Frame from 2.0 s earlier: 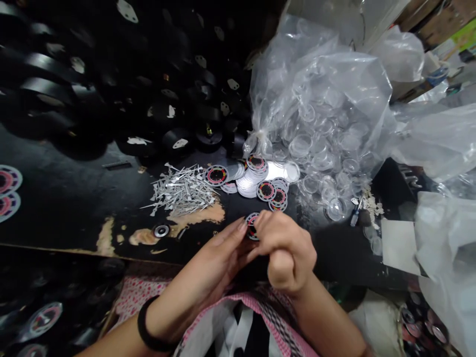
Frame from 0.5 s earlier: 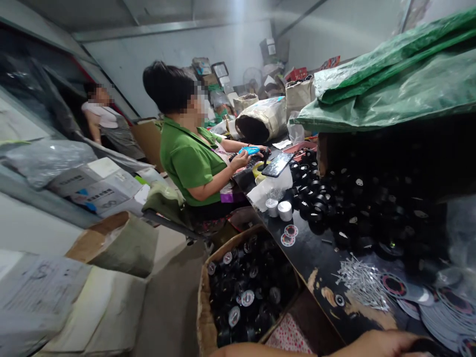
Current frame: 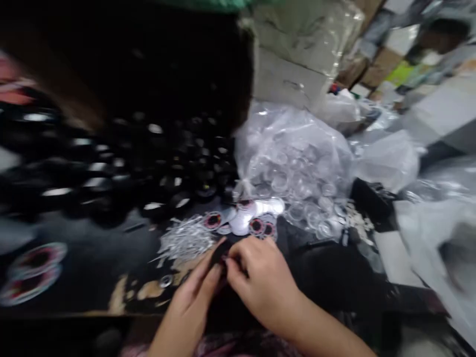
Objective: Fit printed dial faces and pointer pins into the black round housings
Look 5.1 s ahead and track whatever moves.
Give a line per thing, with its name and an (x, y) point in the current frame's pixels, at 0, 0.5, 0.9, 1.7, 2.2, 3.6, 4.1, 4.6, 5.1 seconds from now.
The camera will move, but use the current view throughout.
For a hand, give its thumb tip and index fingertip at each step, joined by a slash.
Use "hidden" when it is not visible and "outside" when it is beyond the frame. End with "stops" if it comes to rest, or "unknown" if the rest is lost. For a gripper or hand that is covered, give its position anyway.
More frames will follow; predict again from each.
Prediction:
black round housing with dial face: (225, 255) (225, 263) (229, 258) (191, 310) hidden hidden hidden hidden hidden
black round housing: hidden hidden hidden hidden hidden (96, 213) (209, 271) (222, 263) (232, 260)
printed dial face: hidden hidden hidden hidden hidden hidden (259, 229) (257, 233) (234, 262)
clear round plastic cover: hidden (289, 203) (230, 254) hidden hidden hidden hidden hidden hidden
left hand: (226, 257)/(231, 247) (230, 253)/(232, 247) (232, 255)/(236, 240) (197, 320)/(207, 295) (132, 240)/(125, 216) (107, 222)/(112, 211) (196, 261)/(211, 248) (209, 255)/(225, 246) (228, 259)/(234, 246)
right hand: (237, 260)/(233, 265) (286, 204)/(284, 196) (238, 256)/(227, 242) (175, 292)/(199, 297) (194, 300)/(197, 312) (209, 296)/(205, 306) (231, 275)/(220, 254) (261, 236)/(254, 227) (241, 254)/(233, 248)

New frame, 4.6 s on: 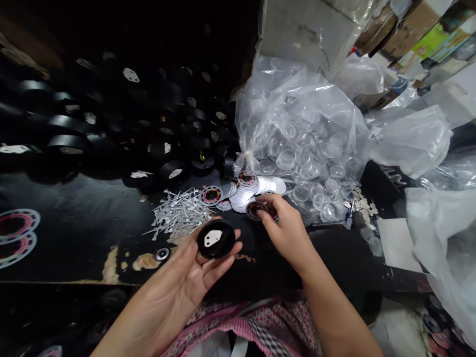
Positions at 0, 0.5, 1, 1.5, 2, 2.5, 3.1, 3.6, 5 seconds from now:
black round housing: (216, 239) (227, 237) (230, 245) (171, 256) (171, 239) (203, 230) (209, 239) (224, 237) (247, 238)
printed dial face: (256, 210) (230, 240) (227, 249) (166, 260) (162, 242) (198, 232) (210, 243) (225, 236) (246, 237)
white pointer pin: hidden hidden hidden hidden hidden (205, 239) (214, 246) (223, 237) (246, 237)
thin black rod tool: (327, 225) (327, 225) (327, 225) (327, 225) (327, 225) (327, 225) (327, 225) (308, 228) (308, 224)
left hand: (200, 231)/(219, 222) (222, 235)/(229, 221) (231, 245)/(237, 226) (170, 255)/(174, 243) (168, 239)/(173, 225) (195, 232)/(195, 215) (218, 242)/(216, 227) (220, 238)/(225, 227) (241, 235)/(248, 234)
right hand: (259, 213)/(252, 203) (237, 231)/(228, 224) (235, 237)/(238, 234) (212, 228)/(211, 227) (205, 228)/(212, 229) (214, 237)/(213, 246) (225, 243)/(229, 257) (304, 222)/(303, 229) (329, 217)/(325, 221)

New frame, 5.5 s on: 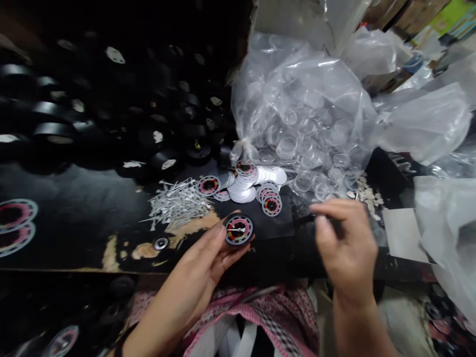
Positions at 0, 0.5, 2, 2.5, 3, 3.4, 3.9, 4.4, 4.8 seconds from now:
black round housing: (238, 230) (223, 228) (219, 237) hidden hidden hidden hidden hidden hidden
black round housing: hidden hidden hidden hidden hidden (164, 228) (213, 238) (214, 227) (221, 232)
printed dial face: (238, 230) (222, 230) hidden hidden hidden hidden hidden hidden hidden
printed dial face: (271, 204) (271, 204) (271, 204) (271, 204) (271, 204) (271, 204) (269, 206) (243, 220) (223, 235)
thin black rod tool: (306, 219) (321, 216) stops
left hand: (224, 225)/(237, 223) (215, 227)/(221, 220) (226, 253)/(221, 228) unknown
right hand: (309, 217)/(302, 210) (229, 226)/(230, 234) (209, 208)/(218, 229) unknown

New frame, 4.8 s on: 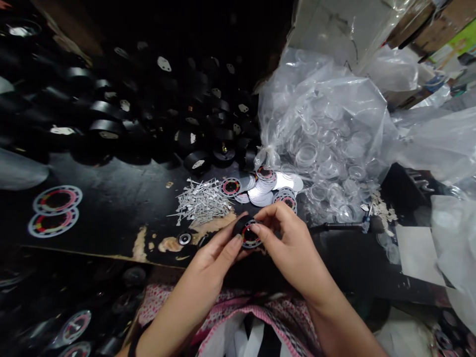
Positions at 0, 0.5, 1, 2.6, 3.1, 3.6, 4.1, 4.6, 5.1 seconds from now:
black round housing: (247, 232) (203, 237) (187, 222) (231, 233) (221, 230) (252, 226) (244, 225) (236, 224) (259, 222)
printed dial face: (251, 235) (202, 239) (183, 223) (234, 240) (219, 232) (254, 226) (247, 225) (238, 224) (225, 224)
left hand: (242, 235)/(246, 216) (202, 237)/(205, 225) (186, 219)/(194, 209) (235, 240)/(233, 222) (227, 229)/(226, 216) (247, 224)/(251, 222) (245, 223)/(242, 213) (236, 222)/(241, 217) (253, 236)/(258, 206)
right hand: (254, 225)/(255, 222) (233, 211)/(233, 213) (232, 206)/(235, 206) (244, 238)/(249, 254) (265, 250)/(275, 267) unknown

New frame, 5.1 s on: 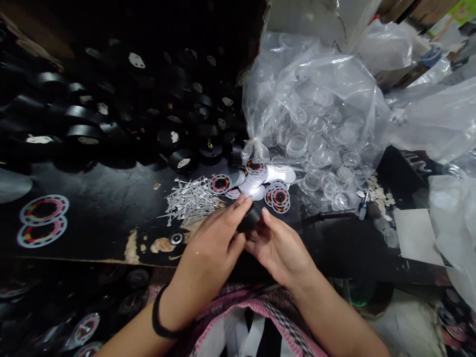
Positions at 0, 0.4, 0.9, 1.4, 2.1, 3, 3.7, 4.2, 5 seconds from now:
black round housing: (249, 217) (200, 220) (216, 229) (213, 219) (235, 227) (259, 228) (262, 229) (257, 226) (250, 221)
printed dial face: (212, 221) (200, 222) (216, 229) (213, 219) (238, 231) (259, 227) (262, 229) (257, 225) (250, 220)
white pointer pin: hidden (251, 213) (246, 220) (240, 228) (240, 235) (260, 227) hidden hidden (249, 221)
thin black rod tool: (331, 215) (331, 215) (331, 215) (331, 215) (331, 215) (328, 214) hidden hidden (340, 213)
left hand: (244, 232)/(246, 201) (203, 221)/(203, 202) (216, 224)/(222, 213) (220, 219)/(224, 209) (241, 232)/(239, 217) (255, 221)/(262, 224) (262, 224)/(267, 225) unknown
right hand: (262, 207)/(244, 207) (272, 211)/(259, 203) (251, 215)/(252, 219) (246, 227)/(248, 235) (247, 232)/(250, 245) (351, 203)/(343, 199) (275, 221)/(267, 242) (271, 229)/(269, 252) (366, 207)/(357, 208)

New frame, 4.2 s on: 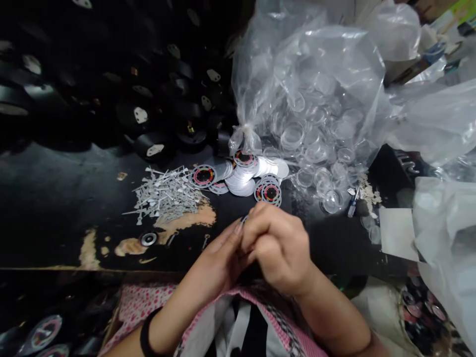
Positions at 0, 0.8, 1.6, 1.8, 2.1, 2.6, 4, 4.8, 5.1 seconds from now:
black round housing: (246, 226) (238, 220) (234, 222) (232, 220) (228, 231) (223, 218) hidden hidden hidden
printed dial face: (246, 225) (238, 219) (234, 222) (234, 222) (228, 231) (223, 219) hidden hidden hidden
printed dial face: (270, 194) (270, 194) (270, 194) (270, 194) (270, 194) hidden (274, 195) (253, 214) (234, 217)
white pointer pin: hidden (237, 219) (234, 221) (233, 221) (228, 232) hidden hidden hidden hidden
clear round plastic cover: hidden hidden hidden hidden (275, 159) (224, 215) hidden hidden hidden
right hand: (263, 241)/(259, 268) (360, 210)/(352, 211) (242, 219)/(240, 226) (247, 204)/(246, 208) (275, 155)/(276, 151) (233, 225)/(223, 211) (267, 200)/(272, 186) (257, 203)/(251, 195) (239, 207)/(243, 207)

